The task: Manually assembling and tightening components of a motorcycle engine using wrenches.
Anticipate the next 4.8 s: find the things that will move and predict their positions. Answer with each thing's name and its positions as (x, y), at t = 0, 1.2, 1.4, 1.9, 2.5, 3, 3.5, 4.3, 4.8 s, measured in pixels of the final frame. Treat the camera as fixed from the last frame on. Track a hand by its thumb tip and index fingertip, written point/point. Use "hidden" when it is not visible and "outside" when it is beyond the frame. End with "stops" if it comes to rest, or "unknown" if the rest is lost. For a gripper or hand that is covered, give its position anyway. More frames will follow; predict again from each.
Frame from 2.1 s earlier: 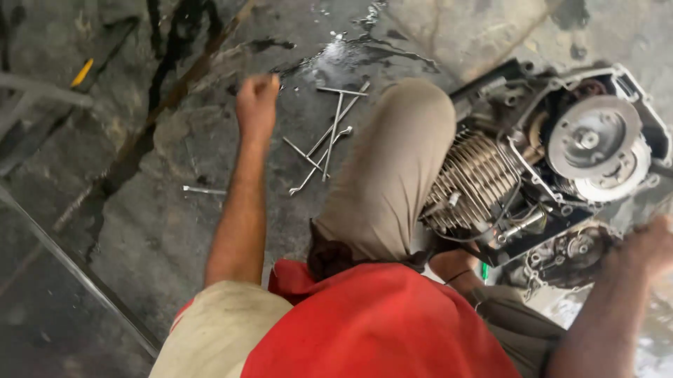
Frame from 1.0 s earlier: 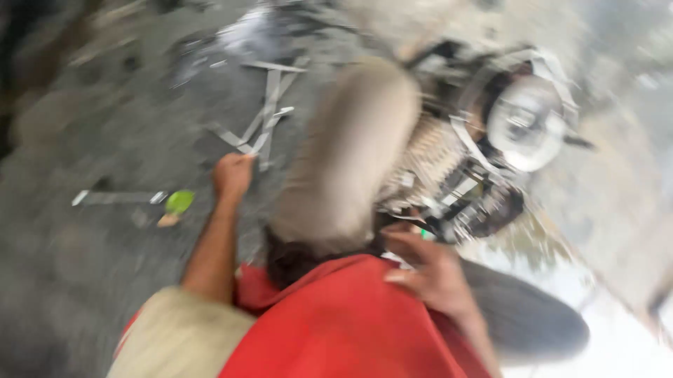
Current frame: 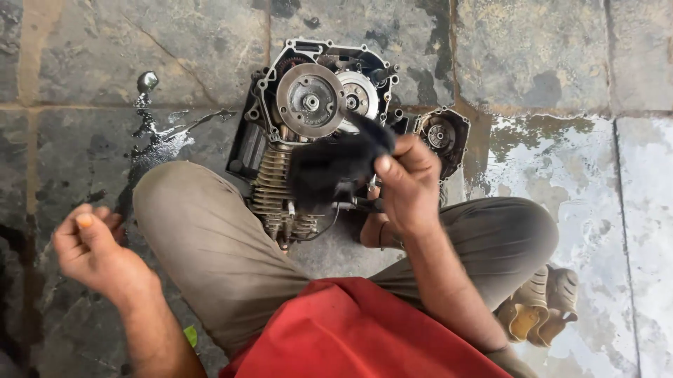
black cloth rag: (334, 163) (370, 121) (320, 101) (356, 132) (319, 105) (314, 106) (320, 96) (319, 130) (316, 115)
left hand: (88, 214)/(95, 211) (293, 72)/(284, 60) (295, 74)/(291, 71) (295, 74)/(291, 71) (300, 75)/(296, 74) (303, 77)/(299, 76) (303, 78)/(296, 78) (301, 82)/(298, 81) (299, 83)/(296, 83)
right hand: (375, 158)/(376, 154) (379, 96)/(375, 82) (331, 101)/(334, 90) (350, 77)/(336, 70) (334, 117)/(333, 111) (330, 114)/(326, 108) (338, 107)/(338, 98) (320, 108)/(315, 99) (323, 109)/(314, 102)

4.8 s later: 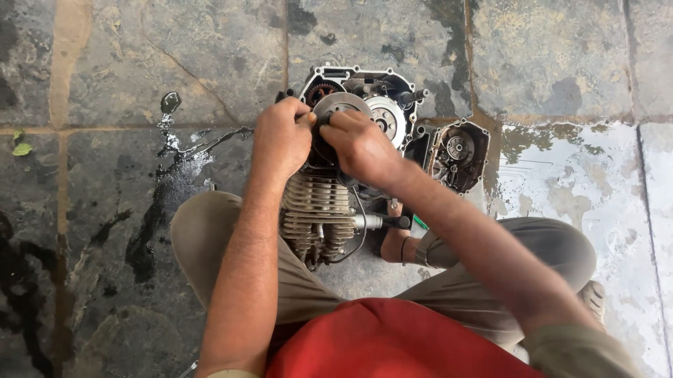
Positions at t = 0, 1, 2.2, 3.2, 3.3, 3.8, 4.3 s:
black cloth rag: (327, 142) (360, 169) (360, 122) (340, 153) (333, 140) (347, 122) (370, 153)
right hand: (336, 139)/(327, 134) (359, 117)/(352, 108) (355, 161)/(354, 159) (331, 141)/(326, 136) (345, 130)/(334, 126) (337, 146)/(335, 124) (381, 117)/(360, 108)

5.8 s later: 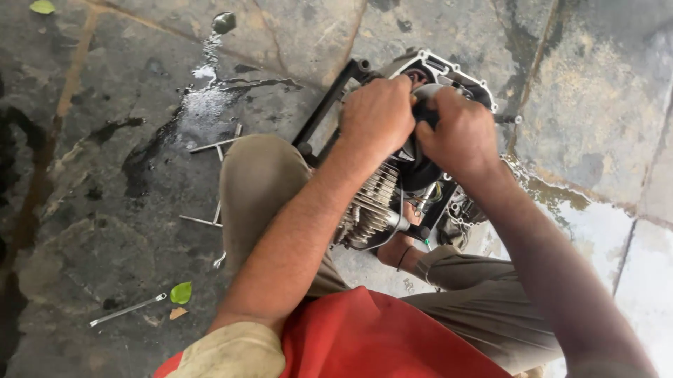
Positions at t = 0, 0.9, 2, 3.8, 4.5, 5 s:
black cloth rag: (421, 147) (446, 159) (483, 244) hidden (428, 228) (428, 228)
large steel ring spanner: (221, 259) (221, 259) (221, 259) hidden (537, 165) (426, 148)
left hand: (411, 98)/(400, 99) (468, 78)/(462, 82) (208, 202)/(186, 198) unknown
right hand: (424, 121)/(430, 104) (453, 141)/(446, 133) (526, 249)/(526, 240) (433, 203)/(442, 179) (551, 173)/(508, 153) (440, 177)/(443, 154)

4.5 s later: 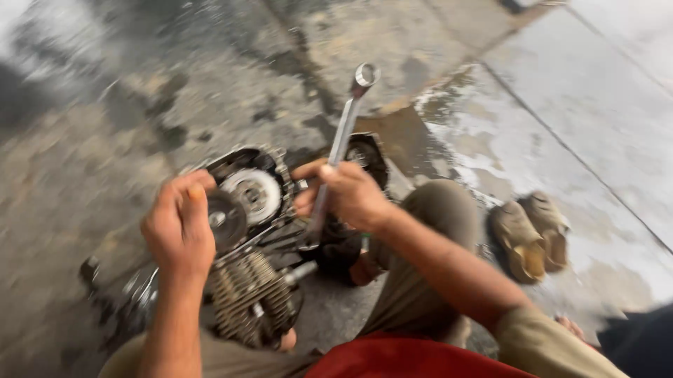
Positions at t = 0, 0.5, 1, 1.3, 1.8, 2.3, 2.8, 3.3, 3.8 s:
large steel ring spanner: (339, 152) (286, 203) (293, 223) (299, 212) (336, 231) (303, 236) (295, 240) (292, 220) (297, 165)
left hand: (202, 188)/(205, 179) (162, 174)/(178, 166) (162, 177)/(183, 164) (159, 175)/(184, 163) (159, 175)/(183, 166) (156, 175)/(186, 166) (192, 168)/(201, 186) (199, 170)/(202, 193) (201, 168)/(202, 187)
right hand: (325, 166)/(299, 176) (292, 222)/(285, 204) (288, 239)/(281, 212) (294, 227)/(294, 219) (316, 244)/(289, 236) (304, 247)/(291, 248) (281, 244)/(271, 239) (278, 225)/(287, 230) (275, 182)/(294, 174)

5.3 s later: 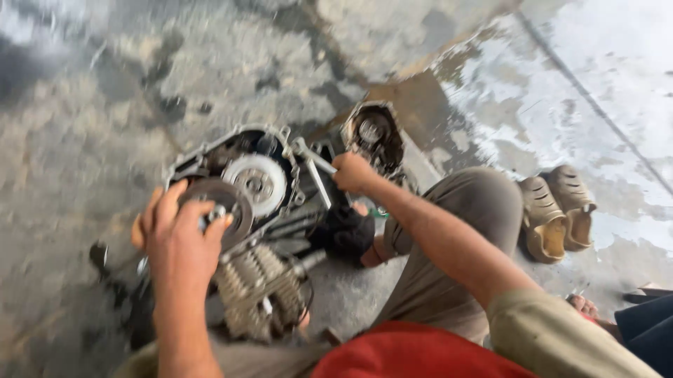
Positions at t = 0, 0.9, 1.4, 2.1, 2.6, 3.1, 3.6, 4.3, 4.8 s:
large steel ring spanner: (334, 171) (327, 144) (334, 155) (332, 155) (342, 170) stops
small steel nut: (218, 213) (215, 203) (228, 193) (231, 194) (224, 200) hidden hidden hidden hidden
left hand: (227, 224)/(211, 211) (223, 212)/(212, 191) (236, 203)/(226, 185) (234, 205)/(228, 183) (233, 199)/(213, 201) (198, 195)/(191, 187) (203, 205)/(199, 197) (206, 201)/(205, 190) (198, 208)/(201, 198)
right hand: (336, 173)/(335, 171) (324, 158)/(331, 162) (340, 162)/(339, 160) (340, 141)/(341, 143) (289, 128)/(293, 126) (240, 216)/(236, 208) (241, 231)/(232, 218) (236, 233)/(216, 217) (237, 234)/(222, 217)

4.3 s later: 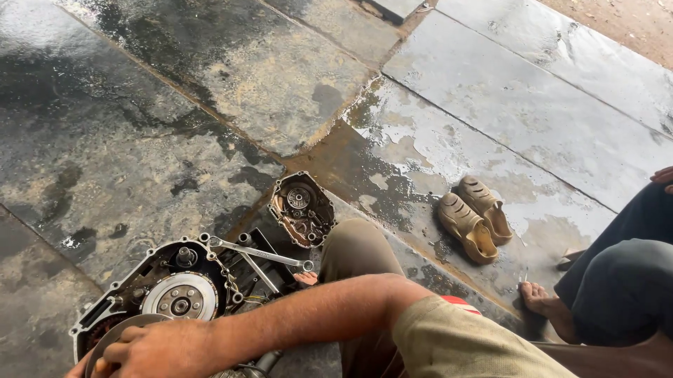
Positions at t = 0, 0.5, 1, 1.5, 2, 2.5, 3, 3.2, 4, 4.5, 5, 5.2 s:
round grey metal rotor disc: (124, 344) (124, 344) (124, 344) (124, 344) (124, 344) (124, 344) (118, 352) (115, 352) (84, 370) outside outside outside
small steel nut: hidden hidden hidden hidden (120, 358) (140, 319) (161, 280) hidden hidden hidden hidden hidden
left hand: (116, 344)/(114, 331) (102, 361)/(105, 347) (87, 362)/(104, 344) (85, 361)/(101, 346) (73, 360)/(89, 344) (70, 360)/(86, 344) (78, 363)/(80, 347) (90, 360)/(73, 348) (73, 372)/(27, 373) outside outside outside
right hand: outside/(110, 375) outside/(117, 373) outside/(133, 369) outside/(128, 366) (123, 366)/(123, 346) (132, 352)/(119, 355) (155, 268)/(144, 275) (162, 291)/(179, 298) (119, 321)/(149, 328) (110, 306)/(119, 318) (130, 302)/(139, 310) (135, 299)/(141, 306)

